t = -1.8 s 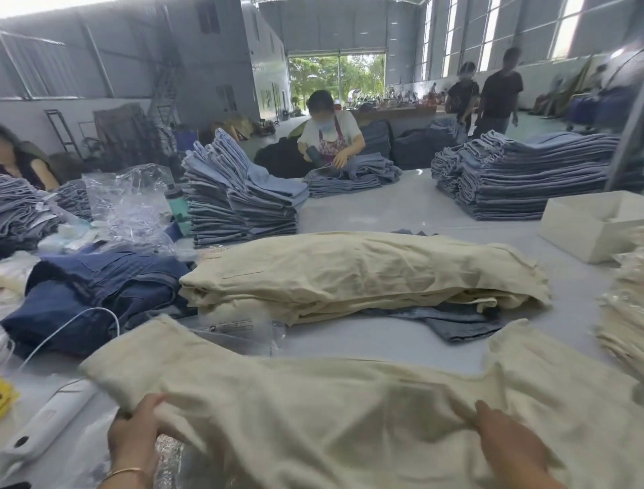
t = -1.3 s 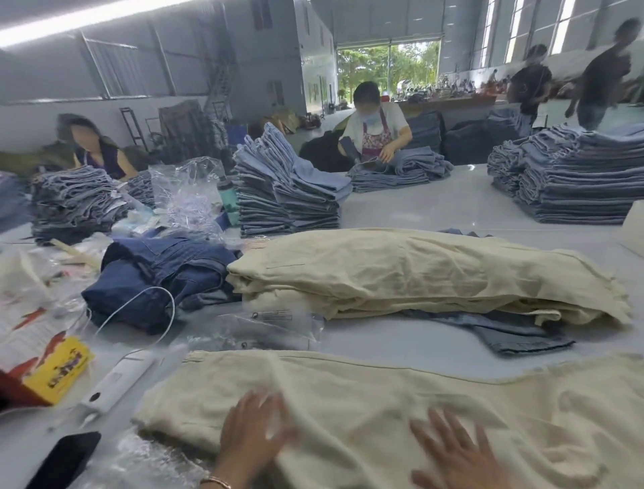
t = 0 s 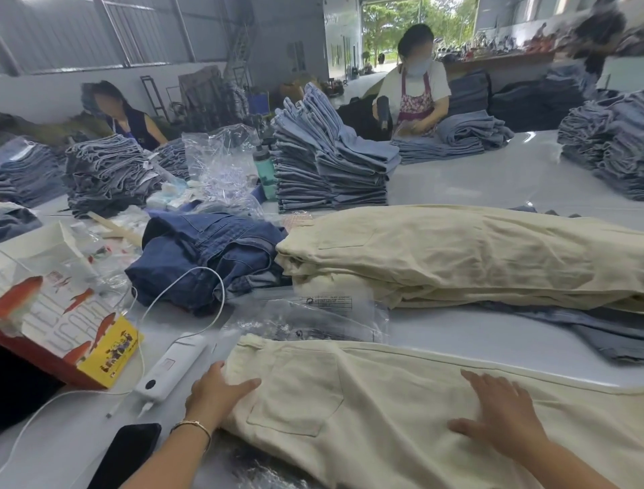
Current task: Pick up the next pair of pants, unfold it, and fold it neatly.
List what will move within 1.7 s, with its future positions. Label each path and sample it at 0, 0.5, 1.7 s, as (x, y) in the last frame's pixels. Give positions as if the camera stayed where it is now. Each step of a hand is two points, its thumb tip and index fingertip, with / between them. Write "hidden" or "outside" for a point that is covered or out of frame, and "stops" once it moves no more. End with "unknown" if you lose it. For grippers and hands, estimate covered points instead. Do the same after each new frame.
cream pants: (453, 418) (453, 409) (609, 416)
left hand: (259, 378)/(225, 365) (220, 359)/(216, 369) outside
right hand: (445, 412)/(459, 362) (487, 356)/(515, 359) outside

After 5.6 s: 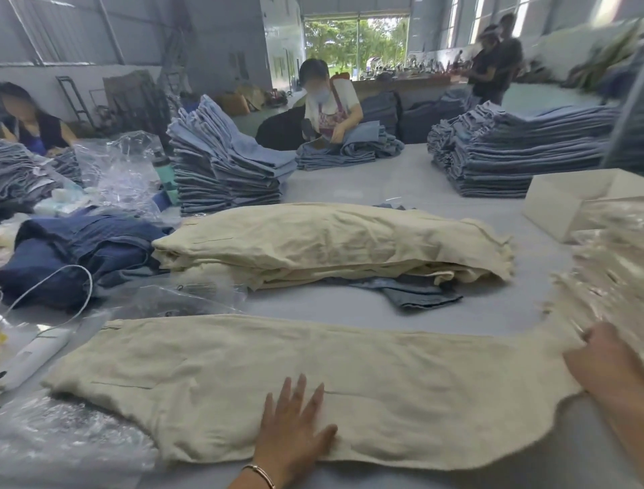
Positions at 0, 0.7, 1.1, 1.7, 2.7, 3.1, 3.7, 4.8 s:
cream pants: hidden (224, 365) (222, 365) (331, 363) (329, 365) (313, 367) (384, 352) (444, 378)

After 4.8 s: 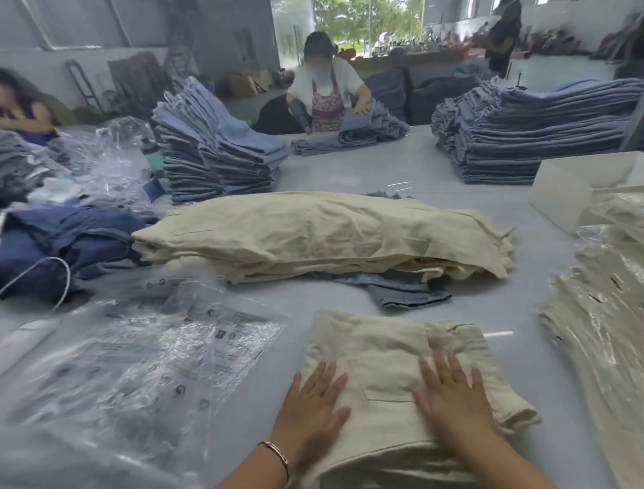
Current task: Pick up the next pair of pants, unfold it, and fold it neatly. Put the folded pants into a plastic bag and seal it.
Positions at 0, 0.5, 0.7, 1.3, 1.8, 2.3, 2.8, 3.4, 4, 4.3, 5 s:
cream pants: (402, 393) (352, 377) (352, 377) (352, 377) (352, 377) (352, 377) (352, 377) (352, 377) (352, 377) (373, 390) (385, 379)
clear plastic bag: (161, 363) (174, 370) (182, 369) (244, 290) (270, 315) (208, 285) (188, 341) (201, 368) (202, 361) (224, 359) (231, 353)
left hand: (346, 401)/(347, 368) (114, 459)/(150, 425) (137, 444)/(160, 420) (143, 303)/(117, 324) (196, 333)/(195, 345) (60, 271)/(36, 255) (187, 393)/(197, 379) (113, 410)/(102, 412) (166, 461)/(159, 429) (208, 395)/(205, 399) (330, 435)/(327, 421)
right hand: (417, 380)/(424, 349) (279, 443)/(269, 402) (180, 479)/(192, 424) (222, 301)/(249, 264) (223, 315)/(211, 328) (230, 297)/(246, 325) (255, 365)/(258, 317) (245, 341)/(263, 353) (325, 299)/(328, 288) (374, 349)/(380, 315) (386, 346)/(386, 335)

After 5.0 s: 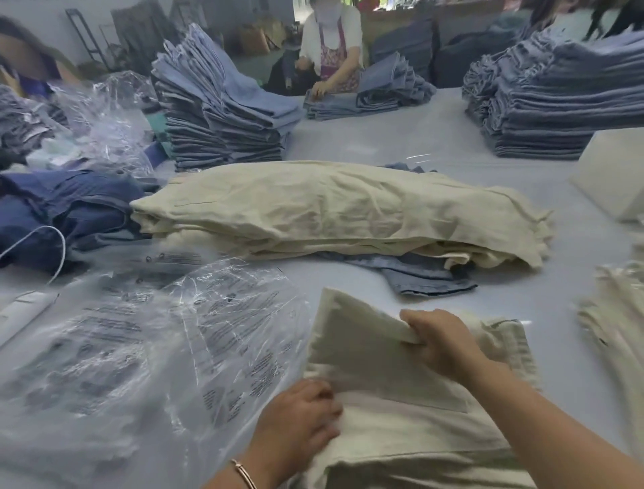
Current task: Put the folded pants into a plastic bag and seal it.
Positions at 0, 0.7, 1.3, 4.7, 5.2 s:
cream pants: (413, 393) (419, 437) (390, 456) hidden hidden
clear plastic bag: (236, 343) (234, 346) (221, 346) hidden (288, 352)
left hand: (343, 439)/(340, 422) (286, 400)/(291, 388) (215, 369)/(203, 389) unknown
right hand: (409, 344)/(410, 333) (417, 478)/(382, 402) (385, 388)/(373, 320) unknown

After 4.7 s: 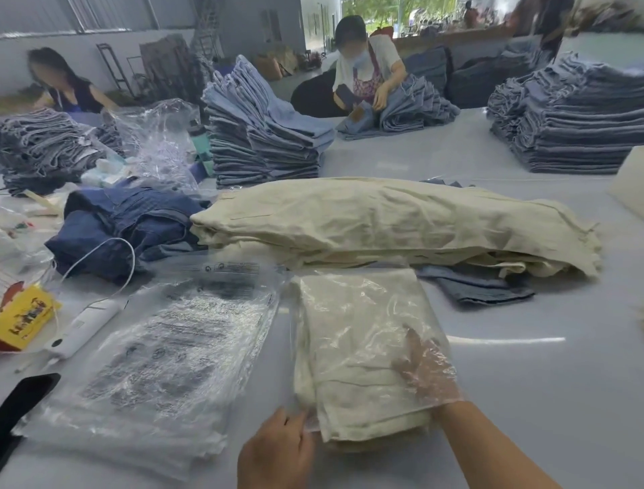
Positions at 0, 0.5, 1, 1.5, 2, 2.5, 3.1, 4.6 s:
clear plastic bag: hidden (364, 353) (378, 343) (380, 336) (381, 340) (386, 352) (391, 356) (375, 350)

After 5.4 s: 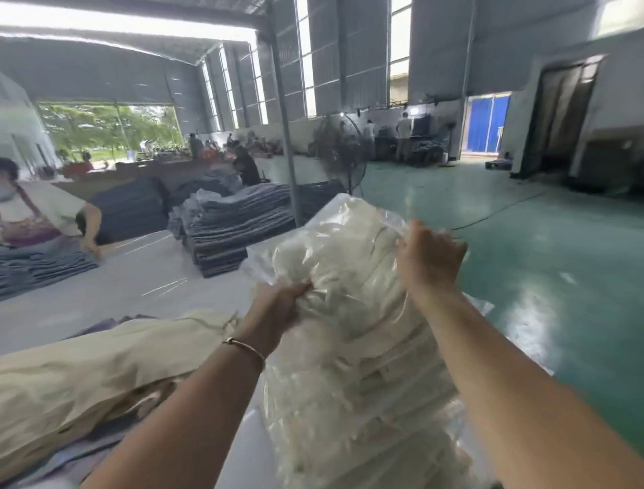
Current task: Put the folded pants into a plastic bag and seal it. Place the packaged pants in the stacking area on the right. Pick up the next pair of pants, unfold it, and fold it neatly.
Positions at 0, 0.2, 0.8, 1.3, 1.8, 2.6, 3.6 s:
cream pants: (337, 262) (342, 285) (345, 276) (345, 276) hidden hidden hidden
clear plastic bag: (337, 264) (344, 285) (354, 275) (354, 275) hidden hidden hidden
cream pants: (70, 378) (70, 378) (70, 378) (70, 378) (70, 378) (58, 417) (88, 416)
left hand: (314, 286)/(316, 288) (333, 303)/(327, 313) (283, 307)/(265, 290) outside outside outside outside
right hand: (408, 238)/(411, 228) (424, 270)/(413, 257) (335, 278)/(326, 257) (52, 473)/(54, 462) unknown

